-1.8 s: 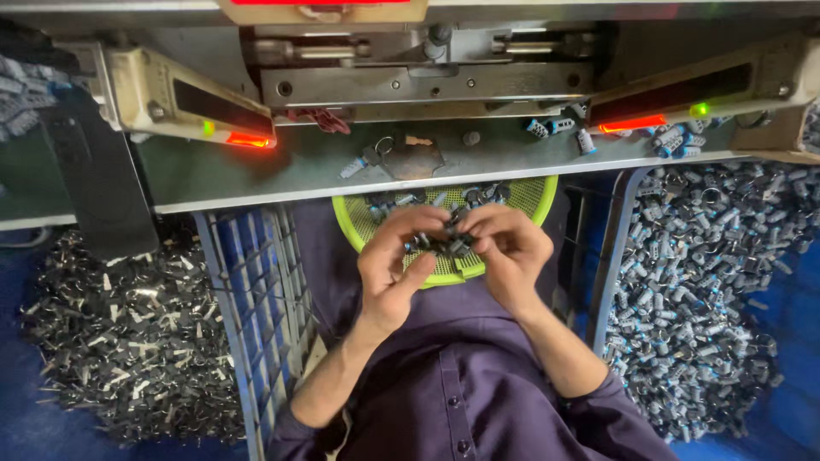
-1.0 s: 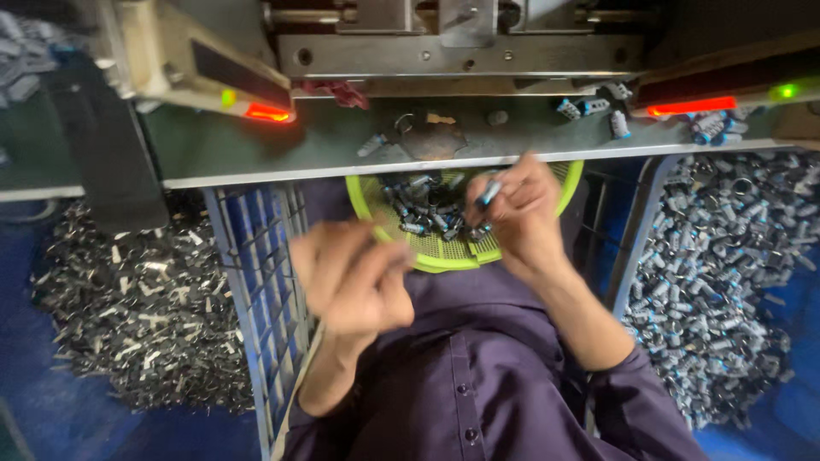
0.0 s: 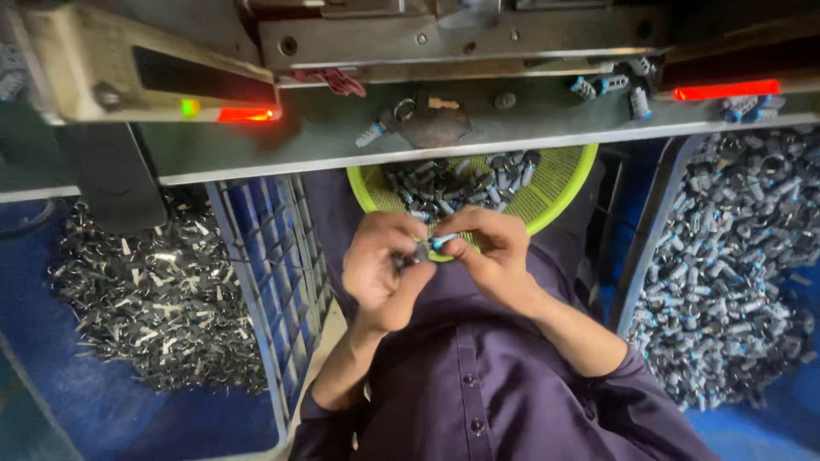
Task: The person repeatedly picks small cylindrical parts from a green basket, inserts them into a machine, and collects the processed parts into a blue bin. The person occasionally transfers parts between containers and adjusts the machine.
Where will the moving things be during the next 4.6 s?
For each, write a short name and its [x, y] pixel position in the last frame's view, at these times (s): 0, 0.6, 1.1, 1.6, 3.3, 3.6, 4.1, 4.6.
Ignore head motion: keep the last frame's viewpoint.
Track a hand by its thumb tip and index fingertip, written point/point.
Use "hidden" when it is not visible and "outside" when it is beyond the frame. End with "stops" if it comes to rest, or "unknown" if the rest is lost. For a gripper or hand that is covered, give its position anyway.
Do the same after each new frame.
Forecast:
grey and blue lock cylinder: [443, 241] [464, 213] hidden hidden hidden hidden hidden hidden
black-headed keys on ring: [413, 255] [394, 278] hidden hidden hidden hidden hidden hidden
left hand: [424, 254]/[411, 250] [415, 277]/[410, 262] [431, 230]/[432, 222] [456, 184]/[449, 177] [412, 252]/[418, 255] [435, 255]/[428, 246] [434, 247]/[445, 231] [420, 214]/[423, 202]
right hand: [436, 239]/[436, 226] [462, 217]/[477, 201] outside/[543, 11] [510, 50]/[480, 23] [528, 61]/[500, 49] [457, 235]/[464, 210] [467, 225]/[482, 202] outside

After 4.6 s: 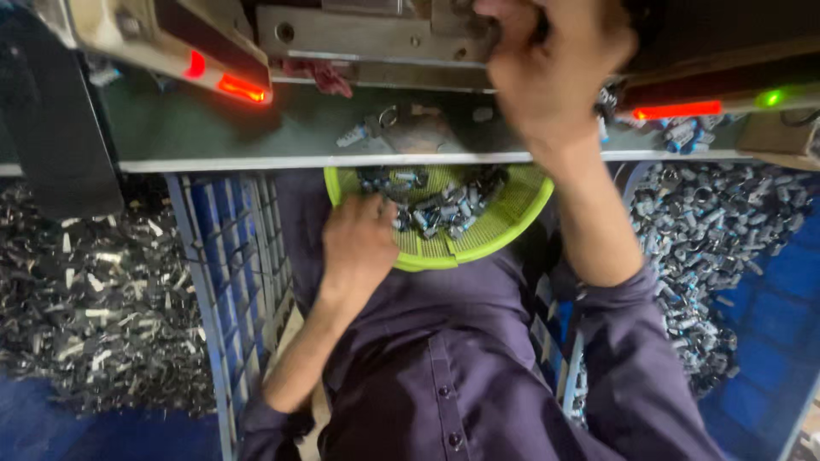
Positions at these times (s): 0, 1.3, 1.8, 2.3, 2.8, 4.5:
grey and blue lock cylinder: hidden [448, 218] [479, 148] hidden hidden hidden
left hand: [392, 223]/[396, 211] [421, 224]/[427, 217] [391, 217]/[393, 209] [389, 221]/[401, 238] [397, 247]/[378, 218] unknown
right hand: [518, 7]/[527, 8] [452, 219]/[462, 207] [487, 141]/[512, 123] [457, 55]/[448, 17] [416, 239]/[415, 222] [477, 4]/outside

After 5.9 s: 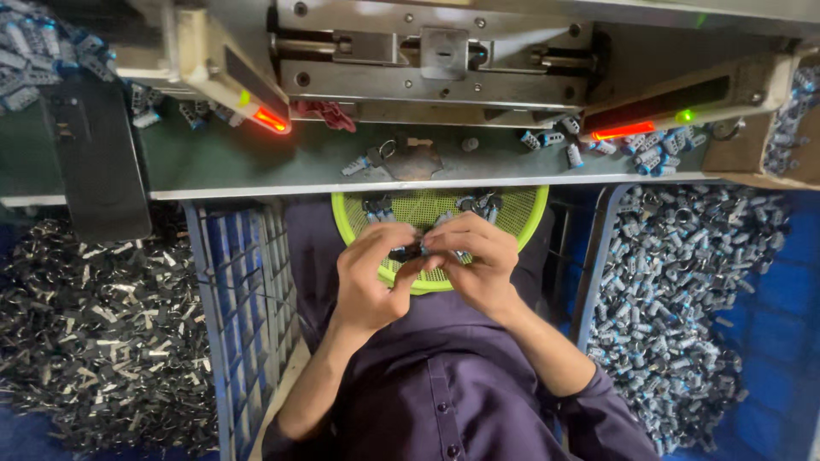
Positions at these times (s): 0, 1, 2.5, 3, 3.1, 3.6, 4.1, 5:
grey and blue lock cylinder: hidden hidden [428, 247] [491, 82] [464, 36] [458, 53] hidden hidden
left hand: [416, 258]/[409, 239] [391, 259]/[373, 242] [392, 267]/[385, 256] [278, 279]/[348, 252] [311, 283]/[368, 258] [312, 269]/[333, 249] [357, 273]/[368, 255] [409, 262]/[406, 254]
right hand: [426, 257]/[434, 242] [450, 220]/[470, 204] [426, 245]/[455, 229] [504, 87]/[508, 80] [484, 44]/[485, 37] [431, 212]/[417, 208] [413, 207]/[404, 188] [431, 252]/[448, 240]

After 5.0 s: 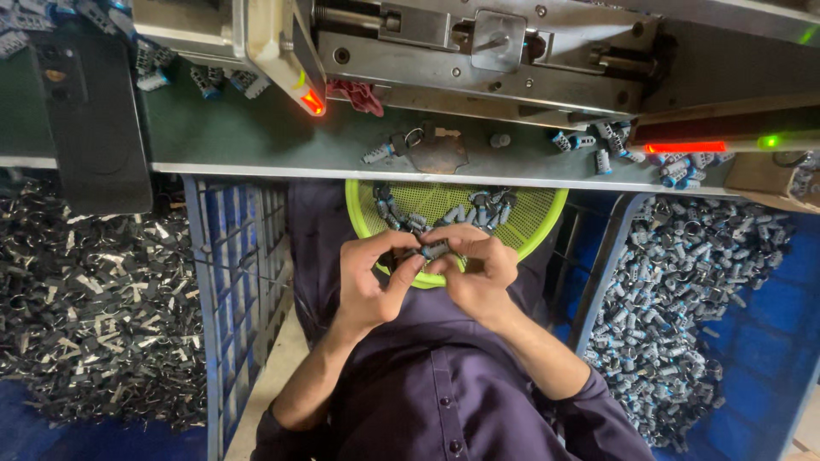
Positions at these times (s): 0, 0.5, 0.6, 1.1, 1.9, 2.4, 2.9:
grey and blue lock cylinder: [436, 250] [530, 104] [515, 21] [517, 25] hidden hidden hidden
grey and blue lock cylinder: hidden hidden hidden hidden hidden [432, 251] [447, 230]
black-headed keys on ring: hidden hidden hidden hidden hidden [406, 260] [387, 259]
left hand: [423, 257]/[420, 249] [404, 249]/[410, 245] [402, 254]/[413, 260] [410, 255]/[417, 270] [405, 258]/[407, 265] [424, 262]/[416, 244] [404, 267]/[401, 259]
right hand: [442, 247]/[463, 237] [535, 97]/[545, 105] [529, 37]/[535, 37] [513, 26]/[531, 27] [455, 282]/[469, 253] [440, 249]/[443, 242] [450, 227]/[478, 213]

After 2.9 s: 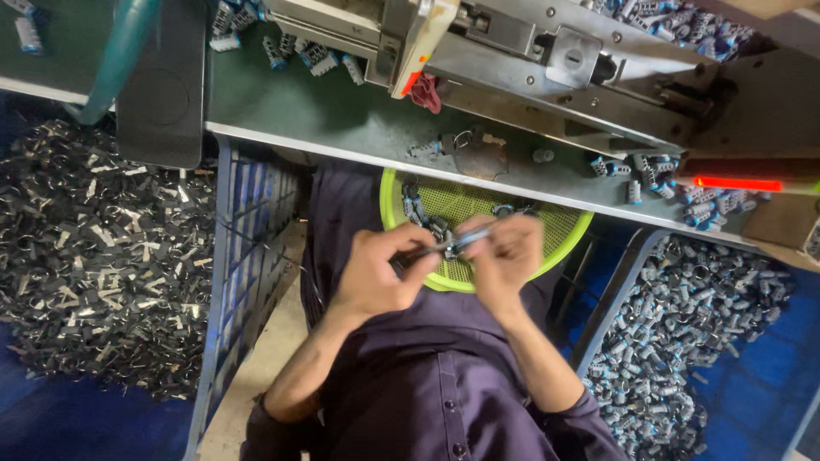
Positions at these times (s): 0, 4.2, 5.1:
left hand: [429, 265]/[427, 257] [409, 224]/[408, 203] [457, 258]/[463, 215]
right hand: [475, 235]/[505, 224] [429, 247]/[443, 221] [462, 73]/[469, 49]

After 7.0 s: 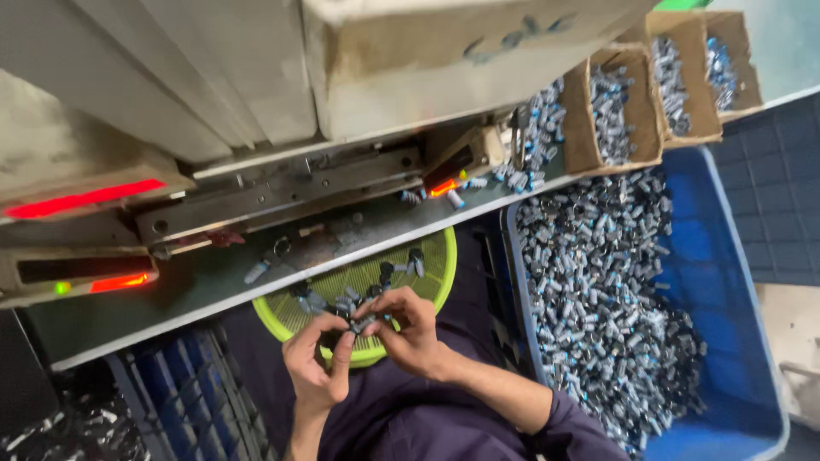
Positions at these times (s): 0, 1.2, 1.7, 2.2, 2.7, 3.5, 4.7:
grey and blue lock cylinder: hidden hidden [355, 331] [361, 315] [383, 221] hidden hidden
left hand: [349, 330]/[343, 327] [342, 336]/[337, 339] [342, 347]/[332, 337] [336, 344]/[330, 333] outside/[222, 436] [395, 280]/[375, 270] [362, 316]/[349, 310]
right hand: [370, 322]/[375, 307] [303, 144]/[295, 144] [365, 326]/[365, 312] [369, 313]/[381, 292] [377, 211]/[403, 207] [334, 140]/[324, 141] [385, 294]/[397, 280]

